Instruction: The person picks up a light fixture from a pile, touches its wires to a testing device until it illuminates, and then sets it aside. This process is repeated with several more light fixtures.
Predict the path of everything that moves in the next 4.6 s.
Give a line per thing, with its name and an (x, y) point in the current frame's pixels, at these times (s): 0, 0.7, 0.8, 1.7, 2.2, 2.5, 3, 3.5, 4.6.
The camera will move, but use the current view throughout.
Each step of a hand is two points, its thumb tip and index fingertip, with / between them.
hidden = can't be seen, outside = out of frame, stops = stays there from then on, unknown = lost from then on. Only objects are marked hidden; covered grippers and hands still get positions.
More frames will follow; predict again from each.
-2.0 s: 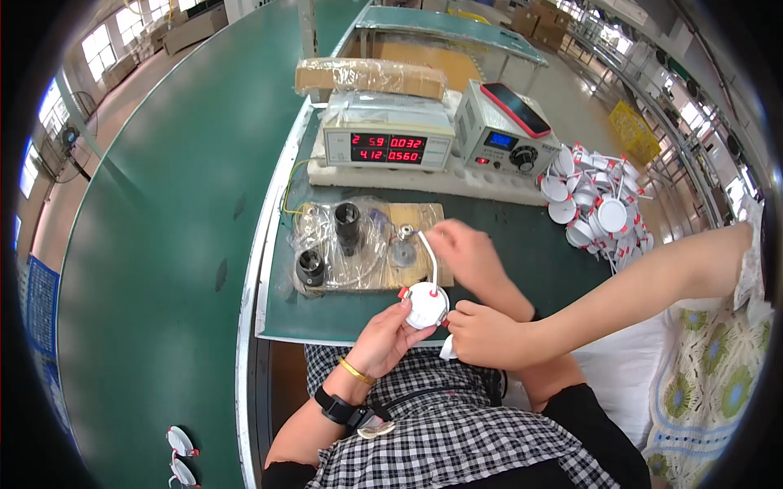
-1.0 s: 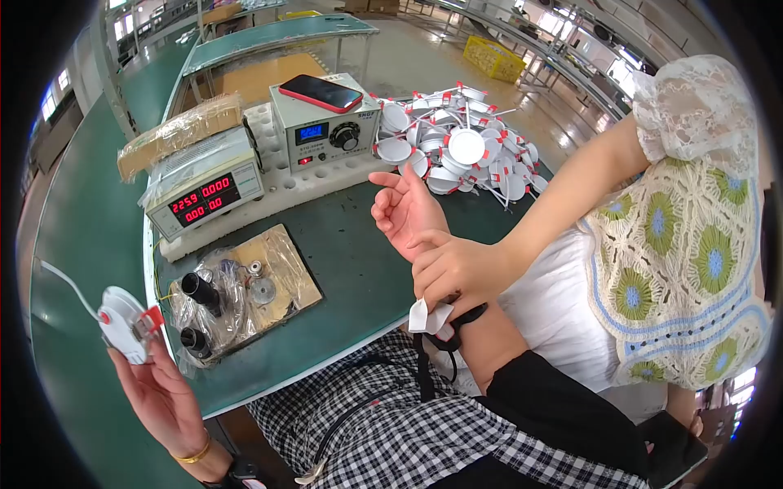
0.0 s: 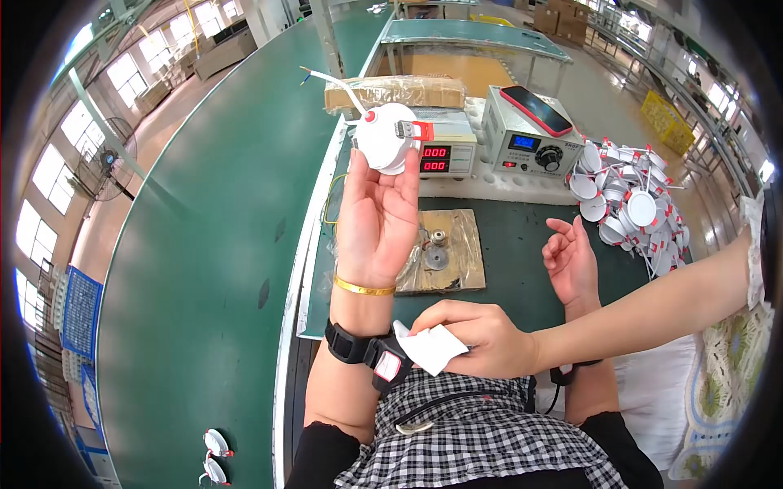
white round light fixture with red clips: (389, 138) (388, 145) (397, 150) hidden hidden (215, 386) stops
white round light fixture with red clips: hidden hidden hidden hidden (602, 162) (536, 255) (489, 313) (477, 328) (454, 307)
left hand: (353, 154)/(378, 137) (362, 165)/(387, 142) (369, 167)/(397, 144) (233, 365)/(239, 350) (240, 318)/(255, 300) (414, 276)/(425, 268) (481, 251)/(477, 246) (469, 246)/(471, 250) (451, 315)/(459, 306)
right hand: (430, 364)/(421, 348) (494, 350)/(495, 324) (575, 222)/(546, 232) (581, 181)/(577, 179) (629, 182)/(625, 171) (560, 227)/(555, 220) (482, 273)/(473, 276) (483, 264)/(477, 265) (456, 246)/(458, 247)

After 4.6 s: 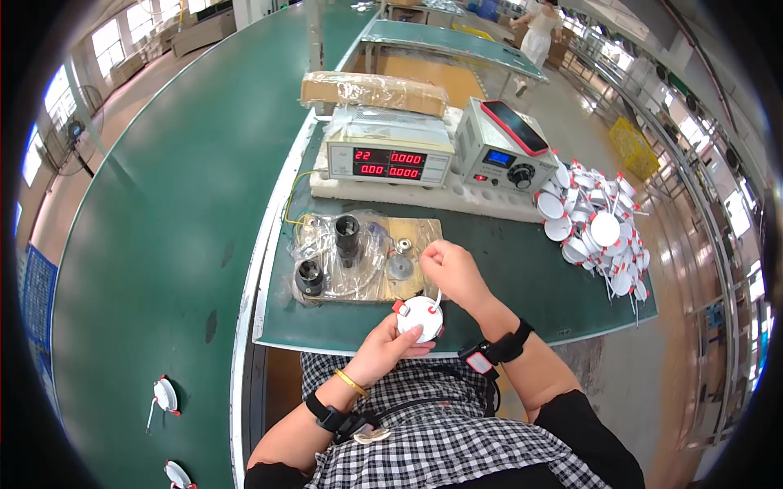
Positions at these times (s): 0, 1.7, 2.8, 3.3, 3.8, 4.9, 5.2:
white round light fixture with red clips: (420, 319) (409, 316) (416, 311) (387, 329) hidden (188, 396) (188, 396)
white round light fixture with red clips: hidden hidden hidden hidden (579, 227) (454, 318) (450, 307)
left hand: (418, 328)/(424, 318) (415, 321)/(422, 321) (395, 304)/(420, 312) (338, 333)/(361, 329) (197, 377)/(211, 355) (441, 275)/(448, 248) (405, 301)/(403, 283)
right hand: (425, 258)/(427, 258) (417, 260)/(421, 260) (418, 259)/(422, 259) (458, 238)/(456, 246) (571, 233)/(572, 229) (453, 275)/(443, 273) (474, 246)/(459, 244)

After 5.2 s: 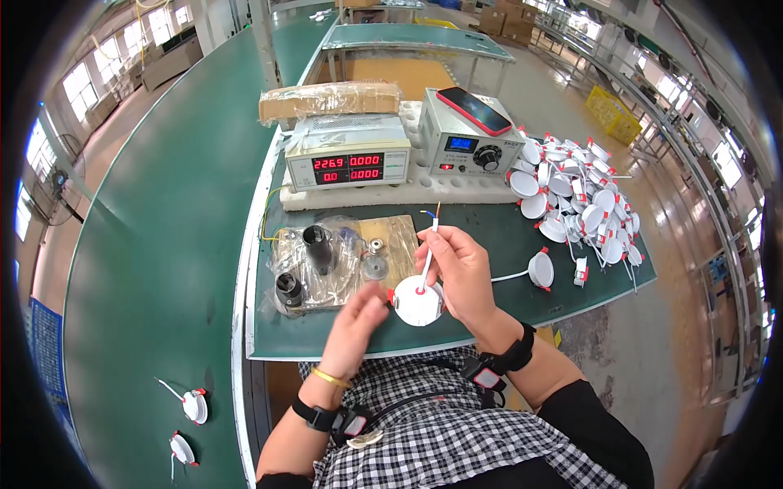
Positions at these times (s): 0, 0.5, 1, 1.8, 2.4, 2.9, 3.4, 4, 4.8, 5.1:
white round light fixture with red clips: (417, 301) (407, 312) (384, 314) (386, 315) (387, 315) (388, 316) (390, 316) (387, 321) (173, 385) (173, 385)
white round light fixture with red clips: (541, 270) (541, 270) (541, 270) (541, 270) (541, 270) (541, 270) (541, 270) (541, 270) (473, 315) (422, 333)
left hand: (377, 300)/(377, 283) (406, 323)/(413, 313) (388, 321)/(397, 310) (390, 319)/(403, 316) (393, 322)/(404, 315) (393, 320)/(406, 316) (378, 310)/(403, 312) (364, 324)/(385, 318) (375, 306)/(379, 281) (388, 284)/(392, 257)
right hand: (433, 236)/(419, 236) (412, 247)/(408, 248) (387, 261)/(395, 269) (387, 263)/(393, 268) (387, 262)/(392, 267) (388, 262)/(393, 267) (388, 263)/(393, 267) (405, 267)/(409, 268) (450, 288)/(451, 283) (411, 301)/(409, 301)

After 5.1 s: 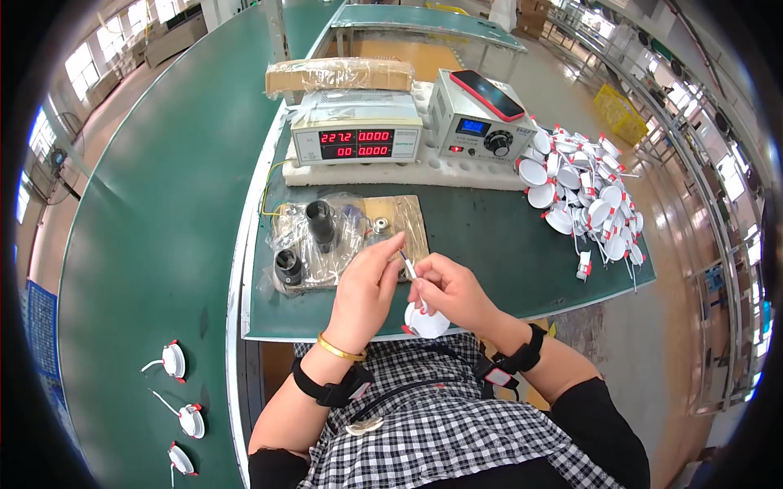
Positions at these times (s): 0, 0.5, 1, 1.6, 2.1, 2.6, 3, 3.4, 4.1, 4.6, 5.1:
white round light fixture with red clips: (427, 318) (396, 281) (404, 293) (400, 291) (397, 292) (397, 292) (397, 291) (396, 292) (397, 291) (388, 303) (280, 343)
white round light fixture with red clips: (585, 264) (585, 264) (585, 264) (585, 264) (585, 264) (585, 264) (585, 264) (585, 264) (585, 264) (585, 264) (521, 294)
left hand: (394, 264)/(401, 237) (366, 290)/(361, 269) (408, 305)/(412, 292) (392, 290)/(411, 295) (398, 296)/(412, 299) (404, 299)/(413, 297) (402, 298)/(413, 299) (401, 298)/(413, 299) (374, 284)/(407, 289) (369, 320)/(374, 302) (202, 372)/(208, 345)
right hand: (418, 283)/(416, 283) (418, 236)/(413, 235) (409, 239)/(410, 242) (396, 243)/(403, 245) (394, 244)/(402, 247) (395, 244)/(401, 247) (394, 243)/(400, 248) (394, 243)/(401, 247) (394, 249)/(401, 252) (436, 243)/(436, 248) (576, 238)/(578, 242)

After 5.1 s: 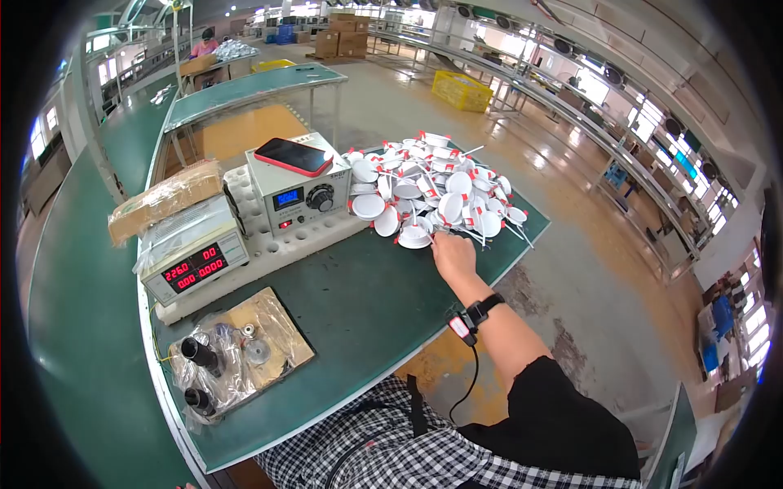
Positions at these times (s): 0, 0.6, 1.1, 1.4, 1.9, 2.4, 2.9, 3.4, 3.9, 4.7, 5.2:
white round light fixture with red clips: (209, 474) outside stops
white round light fixture with red clips: (410, 322) (343, 394) (304, 372) (306, 375) (319, 373) (316, 373) (314, 375) (312, 377) (309, 378) (304, 379) (303, 382)
left hand: outside (264, 372)/(255, 351) (297, 406)/(285, 383) (299, 396)/(296, 380) (296, 391)/(308, 380) (290, 389)/(308, 380) (297, 391)/(311, 383) stops
right hand: (436, 244)/(441, 246) (293, 382)/(294, 382) (275, 346)/(270, 342) (268, 344)/(266, 340) (269, 345)/(279, 347) stops

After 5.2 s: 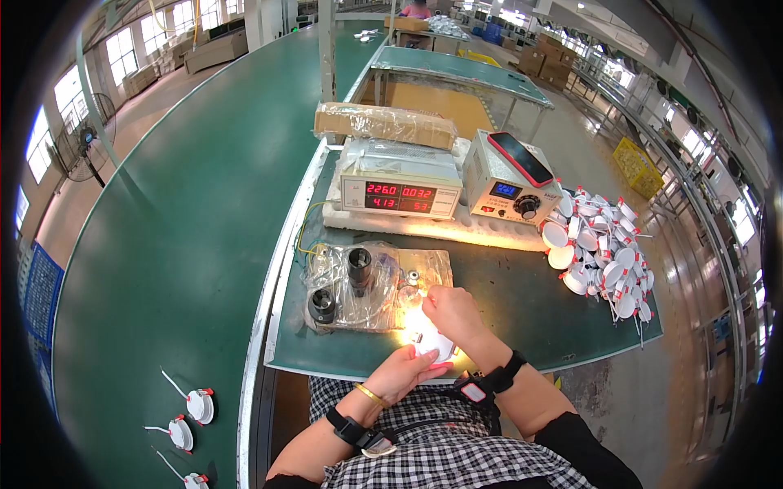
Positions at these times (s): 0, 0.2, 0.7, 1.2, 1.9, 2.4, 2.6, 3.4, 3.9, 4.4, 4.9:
white round light fixture with red clips: (434, 346) (433, 344) (434, 346) (434, 346) (439, 343) (228, 368) (222, 373) (199, 396) stops
white round light fixture with red clips: hidden hidden hidden hidden hidden hidden (563, 228) (465, 369) (446, 347) (444, 350) (432, 348)
left hand: (435, 352)/(444, 352) (436, 352)/(445, 352) (433, 351)/(444, 352) (434, 351)/(445, 352) (419, 341)/(440, 344) (219, 395)/(223, 370) (223, 394)/(236, 372) (441, 318)/(453, 293) (410, 344)/(418, 332) (441, 360)/(445, 351) (427, 349)/(439, 348)
right hand: (427, 300)/(433, 305) (426, 300)/(434, 306) (426, 298)/(433, 303) (426, 298)/(432, 303) (424, 300)/(432, 303) (563, 228)/(565, 226) (562, 226)/(564, 223) (451, 334)/(448, 341) (466, 300)/(451, 301) (448, 295)/(445, 301) (424, 295)/(425, 305)

